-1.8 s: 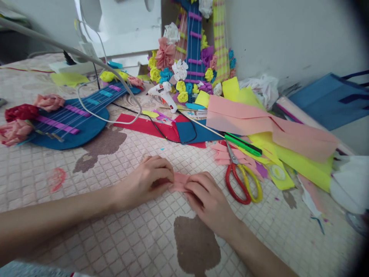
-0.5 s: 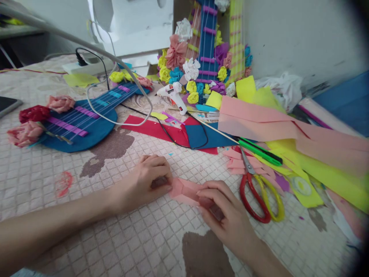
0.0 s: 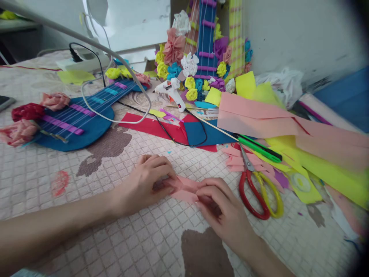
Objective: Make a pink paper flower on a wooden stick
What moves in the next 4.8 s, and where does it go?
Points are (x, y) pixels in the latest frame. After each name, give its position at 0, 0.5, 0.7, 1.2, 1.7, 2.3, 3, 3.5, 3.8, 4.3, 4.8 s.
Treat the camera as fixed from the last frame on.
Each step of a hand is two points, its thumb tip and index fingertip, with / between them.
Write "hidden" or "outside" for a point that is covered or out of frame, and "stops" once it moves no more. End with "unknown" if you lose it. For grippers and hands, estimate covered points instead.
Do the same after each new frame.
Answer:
folded pink paper strip: (184, 189) (188, 191) (188, 189) (190, 191) (191, 191) (192, 191) (189, 187) (189, 184) (188, 184) (187, 183) (197, 180)
left hand: (172, 185)/(173, 184) (172, 184)/(175, 185) (172, 184)/(174, 182) (176, 189)/(183, 194) (179, 193)/(180, 193) (178, 187)/(181, 191) (177, 187)/(179, 193) (176, 177)/(176, 180) (175, 176)/(174, 179) (178, 170)/(178, 167) (193, 178)/(188, 179)
right hand: (202, 202)/(198, 200) (206, 204)/(205, 196) (211, 201)/(208, 199) (209, 196)/(205, 200) (207, 195)/(204, 199) (203, 201)/(200, 200) (200, 202)/(197, 201) (205, 184)/(206, 190) (205, 182)/(205, 186) (207, 184)/(205, 187) (213, 179)/(212, 175)

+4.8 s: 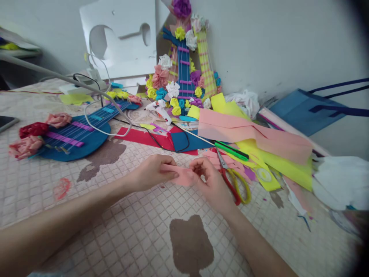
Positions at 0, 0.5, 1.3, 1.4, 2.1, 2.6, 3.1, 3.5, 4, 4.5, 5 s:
folded pink paper strip: (179, 175) (171, 186) (172, 186) (174, 185) (177, 183) (177, 183) (175, 176) (176, 177) (181, 174) (182, 178) (178, 169)
left hand: (177, 174)/(173, 176) (162, 187)/(174, 165) (166, 181)/(169, 181) (170, 182)/(172, 179) (170, 178)/(169, 181) (171, 178)/(171, 178) (173, 177)/(172, 180) (174, 172)/(174, 177) (173, 170)/(172, 173) (175, 173)/(174, 177) (179, 168)/(178, 169)
right hand: (191, 172)/(190, 169) (188, 188)/(184, 191) (185, 191)/(184, 193) (184, 190)/(184, 192) (187, 181)/(186, 184) (187, 180)/(186, 182) (180, 181)/(181, 182) (182, 177)/(181, 182) (194, 168)/(187, 177) (184, 180)/(183, 178) (185, 173)/(189, 181)

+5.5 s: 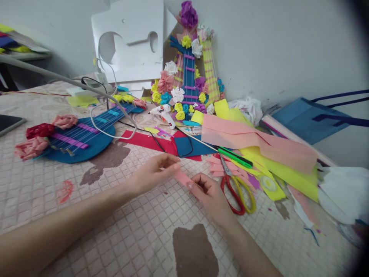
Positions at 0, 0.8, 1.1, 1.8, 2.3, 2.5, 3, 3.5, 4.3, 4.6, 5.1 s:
folded pink paper strip: (183, 178) (186, 178) (182, 174) (186, 187) (182, 181) (181, 179) (206, 185) (224, 176) (223, 177) (222, 178) (221, 192)
red and yellow scissors: (235, 188) (235, 188) (235, 188) (235, 188) (235, 188) (235, 188) (232, 186) (237, 186) (261, 202) stops
left hand: (180, 167)/(179, 167) (183, 173)/(180, 174) (186, 178)/(184, 183) (182, 174)/(178, 178) (185, 172)/(182, 175) (179, 165)/(177, 168) (215, 178)/(213, 179) (229, 167)/(228, 166) (230, 168)/(229, 167) (231, 170)/(228, 168) (226, 181)/(222, 180)
right hand: (189, 183)/(192, 191) (192, 180)/(194, 187) (192, 179)/(193, 186) (188, 186)/(190, 191) (188, 185)/(189, 191) (191, 188)/(192, 193) (235, 185)/(242, 184) (235, 188)/(242, 182) (252, 179)/(252, 177) (228, 166)/(224, 166) (224, 167)/(226, 169)

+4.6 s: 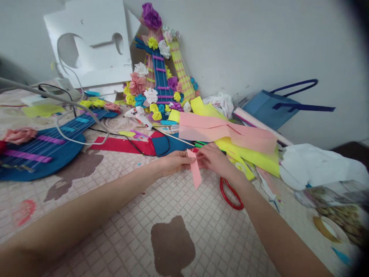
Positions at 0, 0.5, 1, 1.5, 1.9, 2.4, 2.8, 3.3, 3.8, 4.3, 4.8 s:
folded pink paper strip: (195, 170) (194, 183) (180, 179) (165, 176) (153, 181) (154, 185) (152, 184) (152, 184) (153, 185) (153, 180) (156, 183)
folded pink paper strip: hidden (194, 157) (197, 158) (174, 169) (165, 182) (165, 179) (164, 179) (163, 180) (160, 179) (158, 183) (166, 180)
left hand: (200, 161)/(200, 160) (197, 172)/(196, 172) unknown
right hand: (203, 158)/(199, 160) (200, 160)/(201, 162) (201, 155)/(203, 156) (174, 166)/(178, 167) (162, 174)/(167, 176) (164, 173)/(169, 177) (166, 172)/(170, 177) (163, 175)/(167, 181) (162, 178)/(165, 181) (159, 178)/(161, 182) (167, 175)/(170, 179)

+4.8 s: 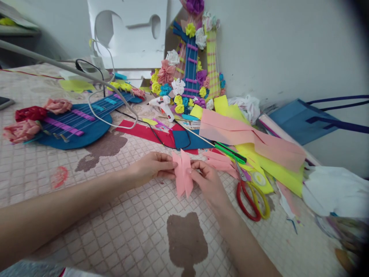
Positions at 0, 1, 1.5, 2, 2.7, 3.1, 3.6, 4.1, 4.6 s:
folded pink paper strip: (187, 174) (182, 172) (186, 171) (190, 173) (187, 183) (187, 183) (181, 173) (187, 178) (180, 177)
right hand: (189, 169)/(191, 174) (185, 169)/(185, 172) (189, 168)/(190, 173) (194, 166)/(195, 172) (186, 171)/(186, 175) (184, 171)/(184, 176) (182, 172)/(183, 178) (189, 170)/(191, 174) (179, 171)/(183, 174)

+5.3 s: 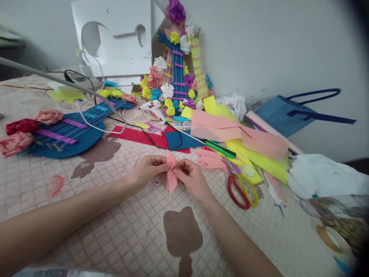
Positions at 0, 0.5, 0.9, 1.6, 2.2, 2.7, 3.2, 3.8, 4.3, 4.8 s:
folded pink paper strip: (170, 172) (170, 173) (161, 171) (159, 171) (164, 175) (161, 169) (162, 172) (164, 173) stops
folded pink paper strip: (172, 173) (170, 173) (162, 171) (160, 171) (164, 175) (162, 169) (163, 172) (164, 173) stops
folded pink paper strip: hidden hidden hidden (207, 159) (207, 166) (183, 177) (182, 174) (174, 176) stops
left hand: (175, 165)/(172, 167) (177, 164)/(175, 166) (170, 160)/(177, 162) (167, 161)/(177, 164) (174, 163)/(182, 169) (171, 155)/(182, 159) (171, 158)/(180, 162) (170, 160)/(179, 164) (170, 159)/(180, 163) (167, 154)/(183, 164)
right hand: (173, 168)/(176, 172) (172, 168)/(176, 173) (189, 168)/(189, 167) (215, 165)/(211, 163) (203, 166)/(203, 167) (183, 171)/(185, 176) (183, 167)/(185, 170) (174, 168)/(178, 174) stops

